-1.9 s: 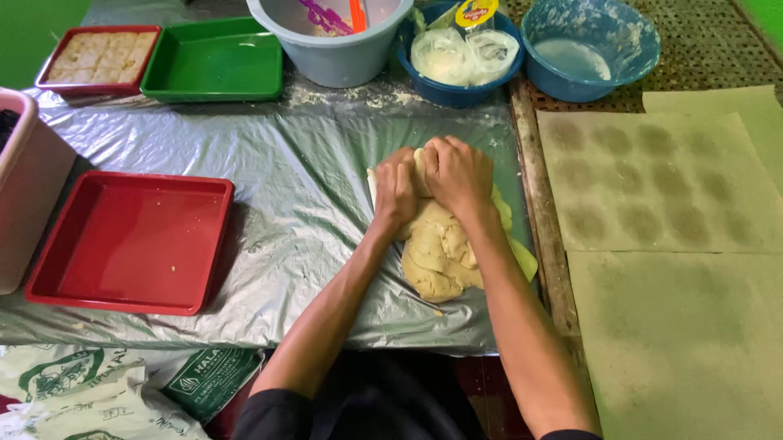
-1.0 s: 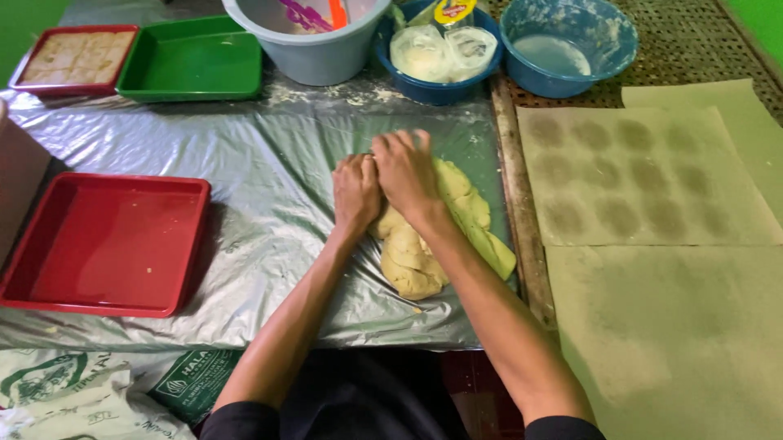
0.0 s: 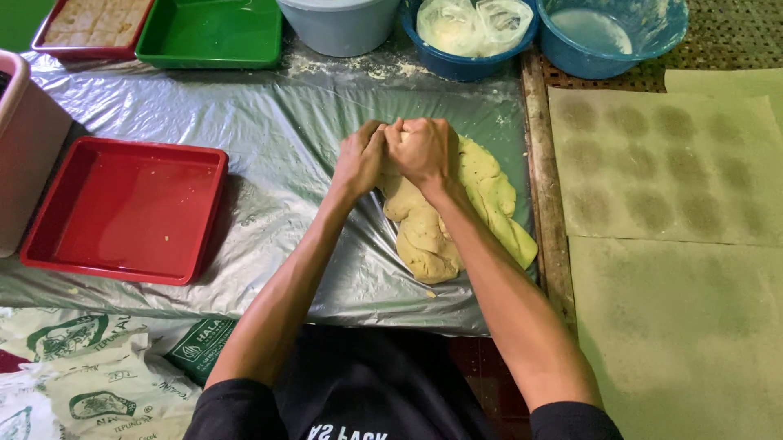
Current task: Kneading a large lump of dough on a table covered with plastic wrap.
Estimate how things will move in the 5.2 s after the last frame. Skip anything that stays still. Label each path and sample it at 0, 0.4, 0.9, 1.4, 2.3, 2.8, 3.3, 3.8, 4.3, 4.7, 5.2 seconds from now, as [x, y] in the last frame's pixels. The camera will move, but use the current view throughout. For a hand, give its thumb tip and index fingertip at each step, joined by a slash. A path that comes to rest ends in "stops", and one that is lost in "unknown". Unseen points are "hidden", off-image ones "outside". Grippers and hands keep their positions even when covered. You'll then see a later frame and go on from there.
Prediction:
large lump of pale yellow dough: [445, 208] [440, 209] [446, 204] [447, 203] [447, 216] [450, 215] [453, 216] [459, 209] [463, 210] [465, 211] [460, 198]
left hand: [385, 130]/[391, 137] [397, 126]/[406, 156] [408, 135]/[400, 150] [430, 140]/[416, 145] [411, 155]/[404, 185] [404, 138]/[400, 179] [395, 136]/[399, 176] [445, 161]/[426, 157] [468, 191]/[454, 171] [473, 189]/[475, 170] [471, 171]/[466, 153]
right hand: [392, 122]/[406, 152] [413, 134]/[411, 126] [433, 122]/[448, 162] [449, 128]/[439, 127] [390, 217]/[422, 170] [386, 204]/[418, 169] [403, 169]/[421, 167] [479, 135]/[476, 136] [485, 122]/[476, 143] [511, 101]/[492, 119] [474, 209]/[467, 174]

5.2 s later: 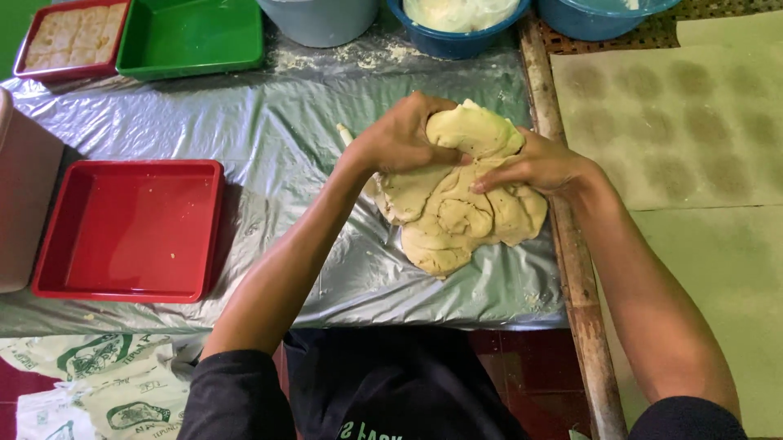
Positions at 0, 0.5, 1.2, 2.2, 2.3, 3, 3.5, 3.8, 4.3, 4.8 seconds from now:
large lump of pale yellow dough: [460, 189] [483, 152] [440, 177] [448, 178] [449, 180] [445, 187] [436, 181] [437, 181] [426, 186] [422, 185]
left hand: [466, 162]/[460, 143] [469, 117]/[470, 87] [412, 153]/[408, 123] [427, 122]/[409, 147] [425, 124]/[409, 147] [399, 121]/[399, 145] [403, 124]/[397, 130] [416, 123]/[412, 95] [469, 146]/[453, 157] [449, 108]/[439, 154]
right hand: [475, 200]/[465, 162] [490, 140]/[472, 110] [446, 158]/[433, 127] [461, 177]/[439, 117] [458, 117]/[443, 130] [417, 121]/[433, 150] [410, 116]/[441, 148] [513, 134]/[518, 153] [484, 139]/[504, 161] [460, 102]/[467, 142]

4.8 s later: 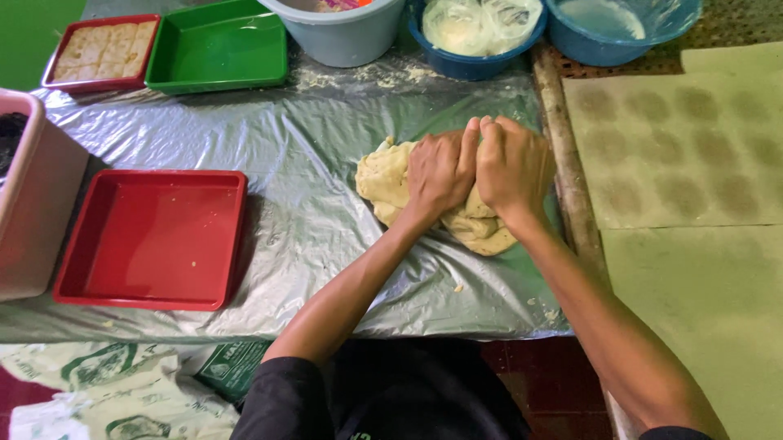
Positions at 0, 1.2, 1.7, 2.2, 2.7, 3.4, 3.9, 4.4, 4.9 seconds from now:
large lump of pale yellow dough: [447, 196] [433, 197] [429, 199] [432, 201] [428, 198] [433, 185] [442, 160] [444, 154] [447, 161]
left hand: [476, 123]/[461, 166] [350, 105]/[382, 124] [399, 133]/[401, 138] [464, 131]/[451, 145] [443, 131]/[431, 155] [469, 142]/[450, 126] [519, 143]/[490, 149] [513, 153]/[493, 141] [523, 156]/[499, 147]
right hand: [485, 118]/[489, 156] [370, 142]/[413, 150] [397, 127]/[410, 144] [468, 130]/[459, 131] [448, 142]/[453, 174] [505, 74]/[502, 93] [575, 23]/[586, 2] [616, 40]/outside [586, 34]/[558, 9]

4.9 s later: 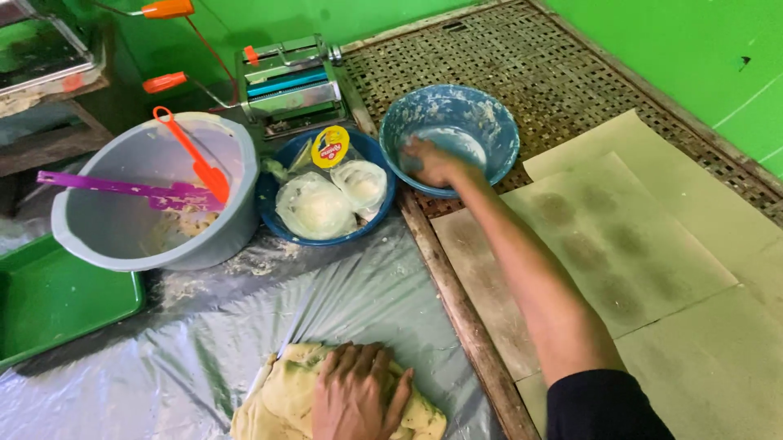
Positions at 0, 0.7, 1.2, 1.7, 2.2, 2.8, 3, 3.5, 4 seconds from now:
large lump of pale yellow dough: [333, 398] [336, 419] outside outside outside outside outside outside outside
left hand: [410, 373]/[385, 357] [412, 373]/[386, 371] [283, 370]/[305, 358] [280, 373]/[302, 366] [288, 415]/[290, 394] [260, 419]/[290, 425] [262, 409]/[290, 420] [169, 410]/[210, 385] [178, 420]/[219, 394]
right hand: [436, 170]/[403, 150] [439, 147]/[442, 157] [313, 312]/[328, 319] outside/[300, 411] [322, 423]/[337, 370] outside outside outside/[253, 420] outside/[265, 413]

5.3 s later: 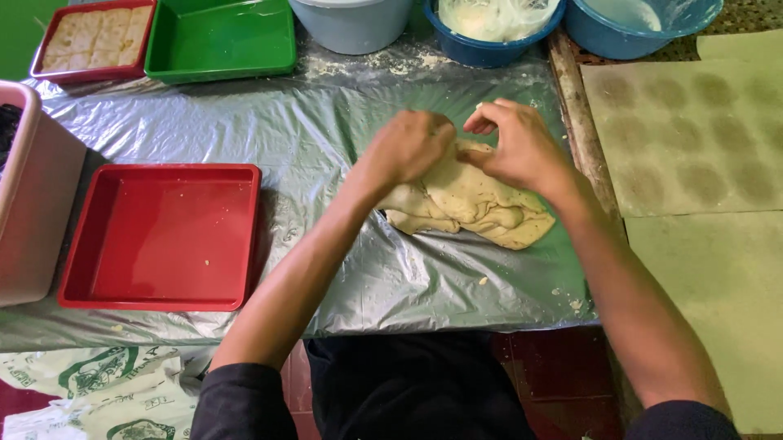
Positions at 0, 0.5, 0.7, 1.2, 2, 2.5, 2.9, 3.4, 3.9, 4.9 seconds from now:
left hand: [449, 129]/[443, 140] [440, 128]/[428, 151] [445, 125]/[429, 154] [445, 140]/[434, 124] [510, 137]/[472, 162] [509, 144]/[483, 153] [501, 151]/[477, 165] [502, 151]/[483, 136] [529, 146]/[530, 145] [507, 259]/[542, 188]
right hand: [457, 158]/[468, 138] [455, 140]/[458, 151] [454, 131]/[468, 159] [461, 154]/[482, 139] [482, 173]/[491, 172] [482, 174]/[495, 168] [514, 198]/[504, 169] [501, 160]/[502, 184] [505, 166]/[503, 186] [560, 195]/[544, 204]

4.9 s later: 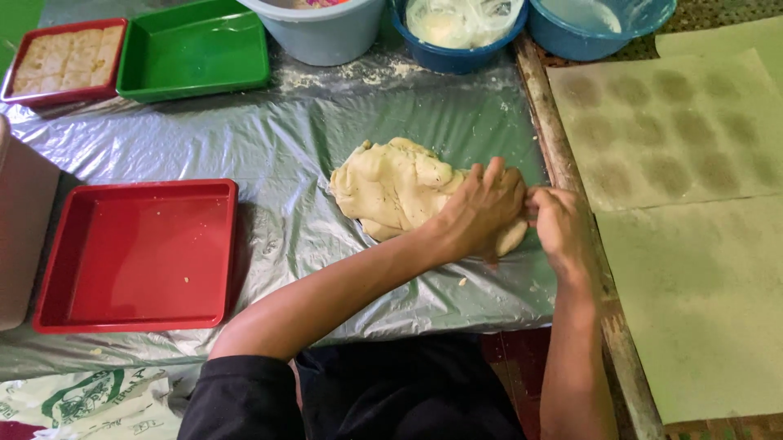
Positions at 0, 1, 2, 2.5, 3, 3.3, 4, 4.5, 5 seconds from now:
large lump of pale yellow dough: [423, 196] [421, 187] [407, 198] [409, 194] [409, 198] [408, 196] [413, 192] [414, 201] [419, 191]
left hand: [486, 258]/[514, 186] [502, 206]/[496, 164] [391, 153]/[374, 186] [399, 149]/[379, 178] [398, 138]/[386, 173] [397, 154]/[382, 181] [351, 159]/[357, 152] [367, 157]/[353, 131] [380, 137]/[385, 149]
right hand: [532, 192]/[518, 202] [509, 155]/[477, 118] [394, 199]/[419, 145] [393, 174]/[426, 167] [396, 156]/[431, 175] [403, 171]/[434, 160] [382, 170]/[401, 158] [373, 159]/[403, 160] [381, 144]/[405, 162]

